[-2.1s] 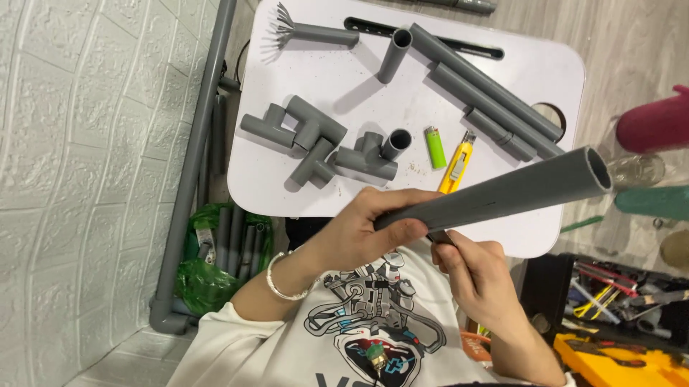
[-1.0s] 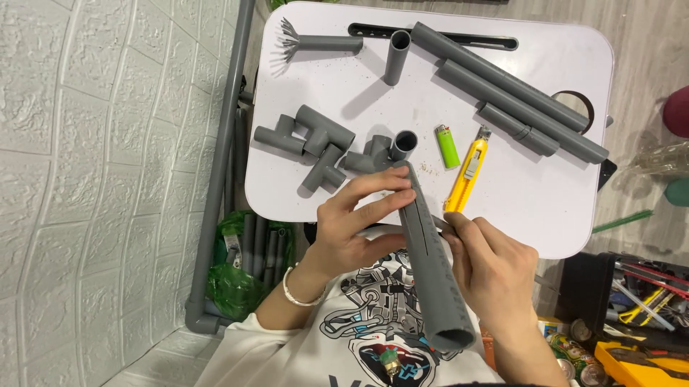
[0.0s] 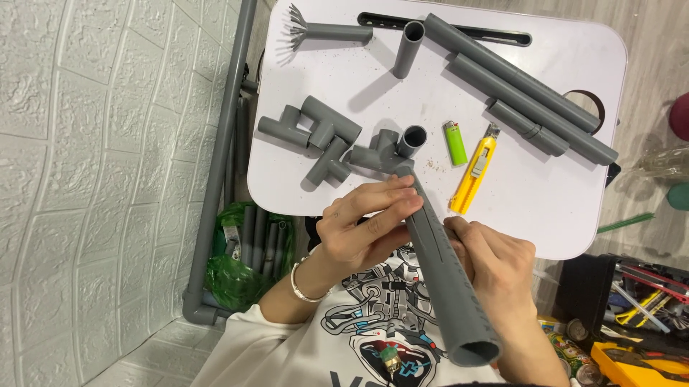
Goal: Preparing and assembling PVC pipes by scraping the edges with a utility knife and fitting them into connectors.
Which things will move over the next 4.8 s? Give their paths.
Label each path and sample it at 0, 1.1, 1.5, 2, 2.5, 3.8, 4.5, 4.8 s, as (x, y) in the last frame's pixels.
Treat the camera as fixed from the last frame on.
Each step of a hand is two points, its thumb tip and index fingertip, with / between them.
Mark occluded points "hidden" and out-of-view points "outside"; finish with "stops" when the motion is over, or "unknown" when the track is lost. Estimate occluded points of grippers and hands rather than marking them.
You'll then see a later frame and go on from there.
long gray slotted PVC pipe: (437, 258) (427, 264) (479, 289) (434, 136) (437, 163) (395, 190) (283, 135) (352, 200)
flat metal saw blade: (450, 233) (450, 238) (439, 222) (427, 203) (443, 197) (419, 236) (449, 239) (422, 227)
left hand: (417, 227)/(414, 200) (409, 231)/(406, 206) (422, 255)/(416, 225) (409, 194)/(402, 152) (417, 213)/(416, 146) (407, 197)/(397, 179) (282, 151)/(307, 150) (331, 162)/(367, 169)
right hand: (455, 237)/(450, 226) (457, 231)/(460, 237) (448, 245)/(457, 261) (429, 216)/(439, 187) (464, 214)/(463, 181) (439, 260)/(427, 235) (477, 263)/(472, 276) (441, 267)/(436, 221)

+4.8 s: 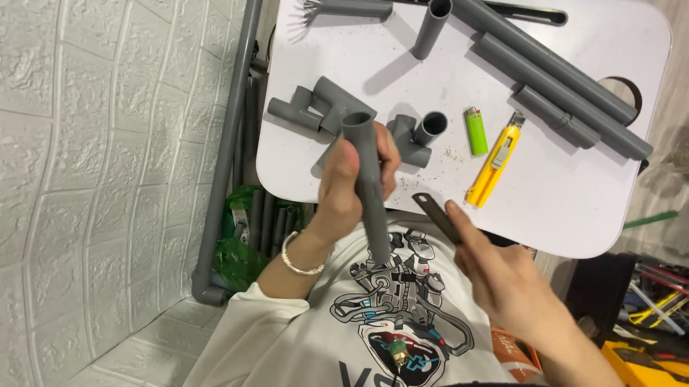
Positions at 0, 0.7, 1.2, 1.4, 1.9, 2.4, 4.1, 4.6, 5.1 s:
long gray slotted PVC pipe: (369, 188) (390, 159) (391, 158) (409, 149) (395, 146) (425, 150) hidden (419, 132) (445, 159)
flat metal saw blade: (439, 218) (420, 214) (415, 211) (418, 210) (410, 208) (417, 206) hidden (508, 226) (499, 233)
left hand: (349, 147)/(385, 155) (392, 166)/(401, 166) (393, 160)/(407, 163) (417, 159)/(425, 137) (397, 156)/(411, 157) (431, 159)/(430, 160) (298, 203)/(335, 161) (385, 219)/(390, 192) (396, 237)/(417, 215)
right hand: (457, 260)/(455, 212) (452, 244)/(435, 210) (442, 246)/(421, 206) (446, 251)/(432, 204) (435, 240)/(417, 199) (441, 228)/(417, 192) (638, 173)/(650, 194) (624, 231)/(629, 273) (597, 238)/(644, 271)

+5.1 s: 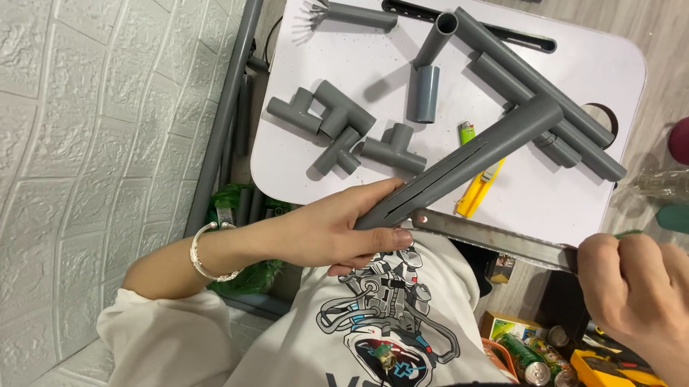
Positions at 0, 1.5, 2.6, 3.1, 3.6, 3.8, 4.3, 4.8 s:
long gray slotted PVC pipe: (458, 167) (423, 126) (429, 157) (373, 202) (312, 198) (349, 204) (368, 209) (362, 215)
flat metal saw blade: (495, 241) (458, 187) (462, 197) (416, 225) (453, 218) (427, 229) (427, 236) (418, 237)
left hand: (409, 240)/(426, 219) (417, 188)/(394, 176) (409, 209)/(406, 170) (371, 203)/(376, 217) (217, 143)/(259, 182) (270, 150)/(313, 179) (317, 176)/(350, 190) (416, 226)/(407, 215)
right hand: (587, 249)/(627, 281) (559, 198)/(556, 224) (553, 186)/(558, 219) (441, 256)/(449, 264) (483, 255)/(494, 270) (458, 258)/(467, 267) (458, 265)/(473, 272) (486, 272)/(467, 265)

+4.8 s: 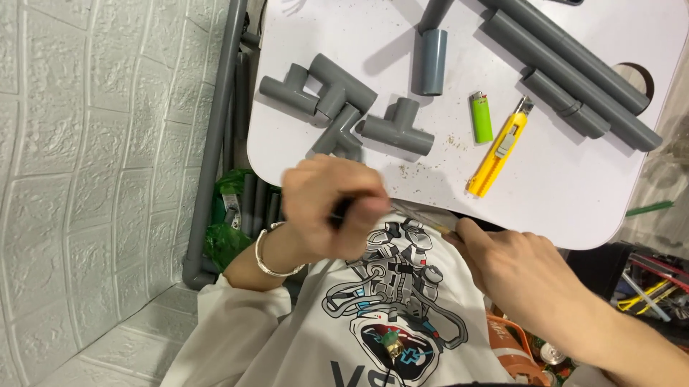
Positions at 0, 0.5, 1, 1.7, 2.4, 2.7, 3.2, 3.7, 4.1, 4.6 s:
long gray slotted PVC pipe: (344, 204) (351, 199) (343, 193) (330, 181) (343, 189) (348, 184) (356, 182) (364, 184) (361, 175) (358, 178)
left hand: (402, 216)/(397, 202) (386, 195)/(381, 206) (257, 226)/(282, 218) (170, 186)/(237, 171) (192, 218)/(269, 186) (214, 246)/(296, 205) (218, 254)/(301, 209) (228, 257)/(308, 213) (320, 328)/(373, 262) (372, 333)/(399, 267)
right hand: (493, 255)/(473, 247) (443, 227)/(453, 240) (458, 250)/(458, 250) (453, 249)/(432, 228) (458, 255)/(436, 221) (463, 255)/(445, 224) (467, 252)/(446, 222) (465, 252)/(445, 225) (471, 257)/(455, 218) (457, 251)/(446, 212)

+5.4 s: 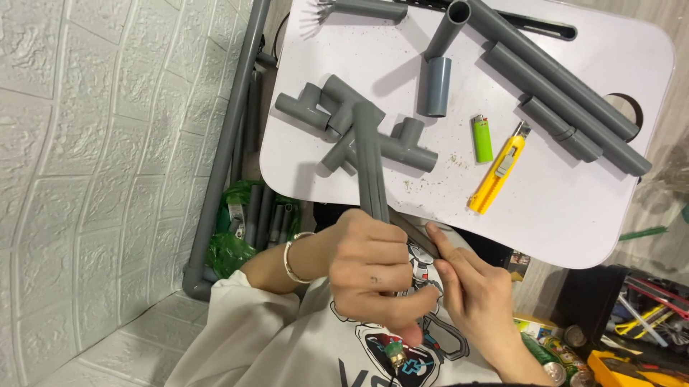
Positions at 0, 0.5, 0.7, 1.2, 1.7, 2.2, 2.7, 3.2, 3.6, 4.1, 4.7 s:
long gray slotted PVC pipe: (372, 188) (441, 163) (511, 192) (588, 346) (599, 369) (588, 357) (584, 314) (569, 186) (522, 134) (528, 136) (552, 144)
flat metal saw blade: (415, 233) (456, 210) (476, 226) hidden hidden hidden hidden (487, 231) (470, 200) (471, 204) (485, 202)
left hand: (416, 348)/(429, 291) (388, 229)/(396, 174) (415, 238)/(437, 175) (472, 323)/(527, 288) (500, 345)/(547, 306) (492, 347)/(540, 291) (491, 309)/(534, 256) (472, 225)/(479, 202) (450, 189)/(448, 188) (451, 188)/(444, 190) (469, 193)/(462, 175)
right hand: (441, 261)/(432, 226) (468, 243)/(468, 227) (475, 247)/(478, 248) (481, 268)/(484, 283) (495, 295)/(487, 293) (482, 249)/(473, 250) (490, 255)/(479, 248) (478, 237)/(469, 250) (487, 234)/(476, 267) (490, 241)/(483, 275) (505, 239)/(500, 267)

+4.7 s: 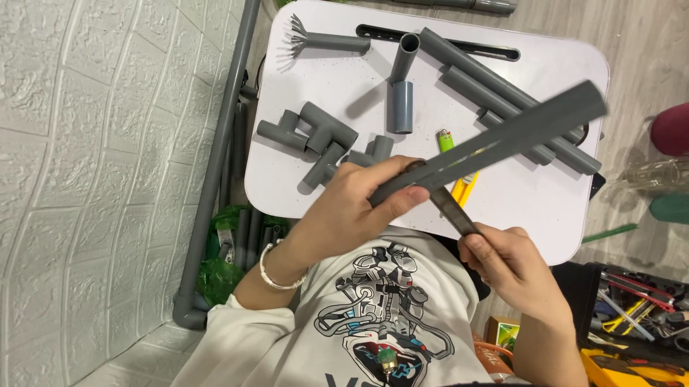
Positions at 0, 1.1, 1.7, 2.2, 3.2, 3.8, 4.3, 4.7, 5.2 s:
long gray slotted PVC pipe: (484, 148) (496, 263) (477, 216) (460, 180) (452, 155) (474, 145) (475, 158) (452, 177) (421, 165)
flat metal saw blade: (449, 206) hidden (455, 240) (437, 223) (426, 200) (435, 196) (438, 198) (436, 204) (462, 179)
left hand: (421, 194)/(420, 181) (426, 277)/(423, 227) (404, 241)/(413, 212) (407, 208)/(393, 204) (413, 176)/(399, 189) (424, 180)/(412, 189) (393, 175)/(417, 164) (394, 201)/(394, 125) (410, 223)/(409, 185)
right hand: (468, 239)/(469, 266) (451, 247)/(455, 259) (462, 256)/(455, 266) (444, 247)/(447, 274) (438, 224)/(441, 256) (442, 217)/(443, 249) (448, 225)/(448, 261) (458, 224)/(463, 250) (480, 209)/(503, 216)

